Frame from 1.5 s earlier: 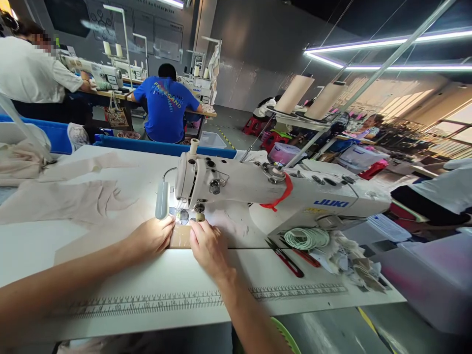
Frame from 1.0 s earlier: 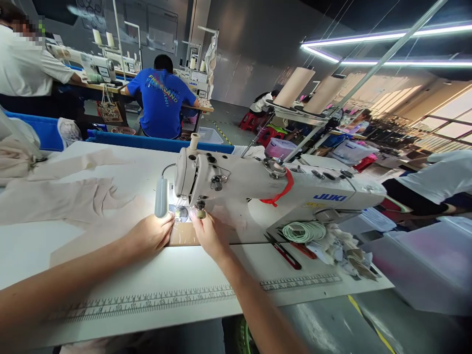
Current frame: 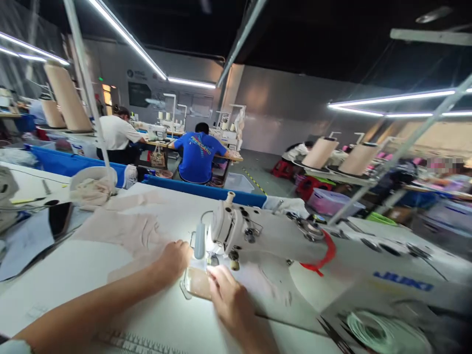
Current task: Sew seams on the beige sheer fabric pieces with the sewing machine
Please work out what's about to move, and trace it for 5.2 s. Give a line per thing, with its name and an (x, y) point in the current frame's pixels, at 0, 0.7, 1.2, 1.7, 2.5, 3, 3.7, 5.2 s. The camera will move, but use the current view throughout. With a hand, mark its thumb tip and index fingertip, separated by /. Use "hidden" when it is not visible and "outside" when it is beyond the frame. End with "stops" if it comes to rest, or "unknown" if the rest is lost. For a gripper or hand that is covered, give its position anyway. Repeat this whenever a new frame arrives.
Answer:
beige sheer fabric piece: (144, 269) (130, 306) (126, 287) (124, 279) (147, 272) (147, 268) (143, 268) (138, 269)
left hand: (185, 259)/(186, 264) (149, 270)/(142, 277) (141, 250)/(143, 254) unknown
right hand: (214, 277)/(205, 268) (204, 283)/(203, 296) (216, 280)/(215, 290) (218, 293)/(208, 293) (204, 301)/(198, 291) (218, 291)/(212, 291) (211, 296)/(204, 283) (223, 285)/(216, 279)

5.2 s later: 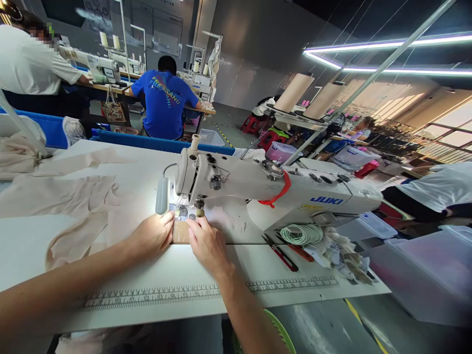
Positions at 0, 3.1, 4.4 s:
right hand: (193, 229)/(187, 225) (232, 226)/(227, 226) (229, 217)/(228, 220)

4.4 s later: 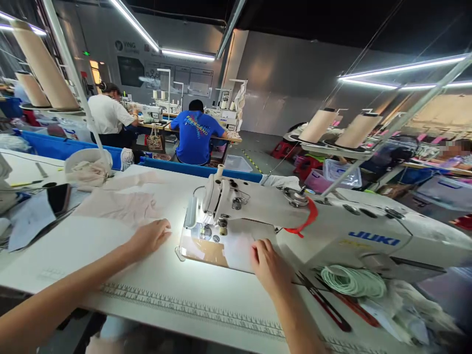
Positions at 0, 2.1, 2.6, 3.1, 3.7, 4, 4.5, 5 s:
beige sheer fabric piece: (122, 206) (154, 248) (153, 249) (146, 240) (143, 238) (143, 237) (148, 234) (149, 236)
right hand: (256, 246)/(254, 250) (199, 258)/(200, 250) (207, 256)/(206, 256) (202, 255)/(201, 253) (216, 246)/(211, 241) (216, 248)/(212, 243) (221, 231)/(219, 243) (221, 233)/(219, 240)

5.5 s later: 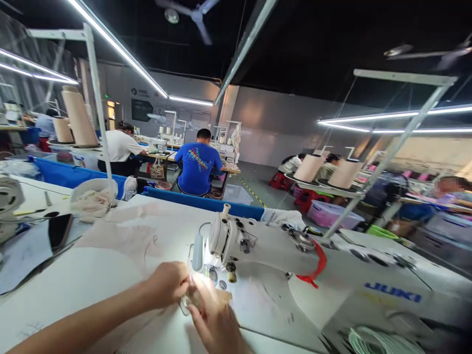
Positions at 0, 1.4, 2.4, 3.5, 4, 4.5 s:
beige sheer fabric piece: (140, 275) (122, 321) (132, 345) (142, 314) (143, 303) (143, 293)
left hand: (182, 285)/(182, 291) (133, 280)/(126, 286) (164, 293)/(157, 304) (196, 292)/(184, 300) (191, 289)/(186, 292) unknown
right hand: (198, 304)/(191, 280) (200, 306)/(193, 318) (222, 293)/(219, 308) (205, 317)/(202, 323) (202, 319)/(196, 317) (217, 308)/(215, 318)

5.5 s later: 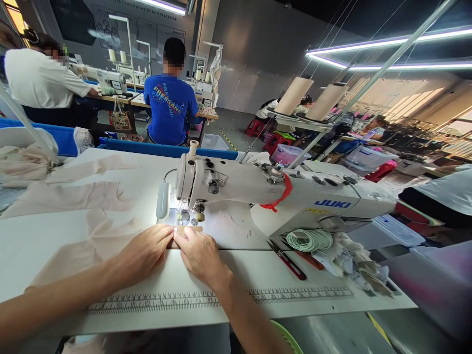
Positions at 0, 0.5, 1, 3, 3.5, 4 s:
beige sheer fabric piece: (94, 248) (97, 242) (101, 238) outside outside hidden
left hand: (163, 244)/(173, 242) (168, 238)/(175, 229) unknown
right hand: (184, 245)/(179, 243) (203, 227)/(196, 225) (201, 228)/(194, 225) outside (171, 342)/(168, 339) (236, 240)/(230, 239)

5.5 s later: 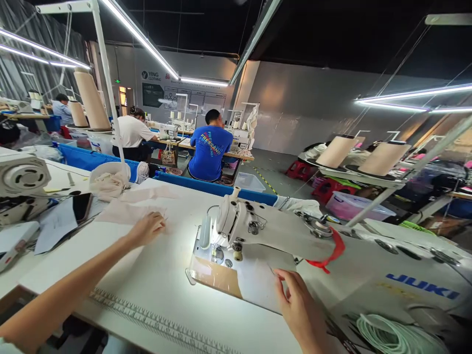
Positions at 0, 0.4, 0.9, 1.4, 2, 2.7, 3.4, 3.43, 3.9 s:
beige sheer fabric piece: (133, 215) (131, 216) (150, 268) (153, 267) (152, 267) (144, 269) (153, 261) (153, 262) (155, 258)
left hand: (164, 230)/(165, 233) (164, 227)/(158, 231) (201, 264)/(193, 266) (201, 267)/(197, 270) (204, 268)/(199, 269) (197, 285)/(204, 281) (202, 269)/(209, 264) stops
right hand: (278, 278)/(274, 273) (255, 285)/(247, 278) (205, 290)/(207, 288) (210, 289)/(211, 292) (212, 286)/(212, 290) (211, 283)/(210, 284) (226, 276)/(223, 272) (226, 276)/(222, 273) (232, 257)/(229, 266)

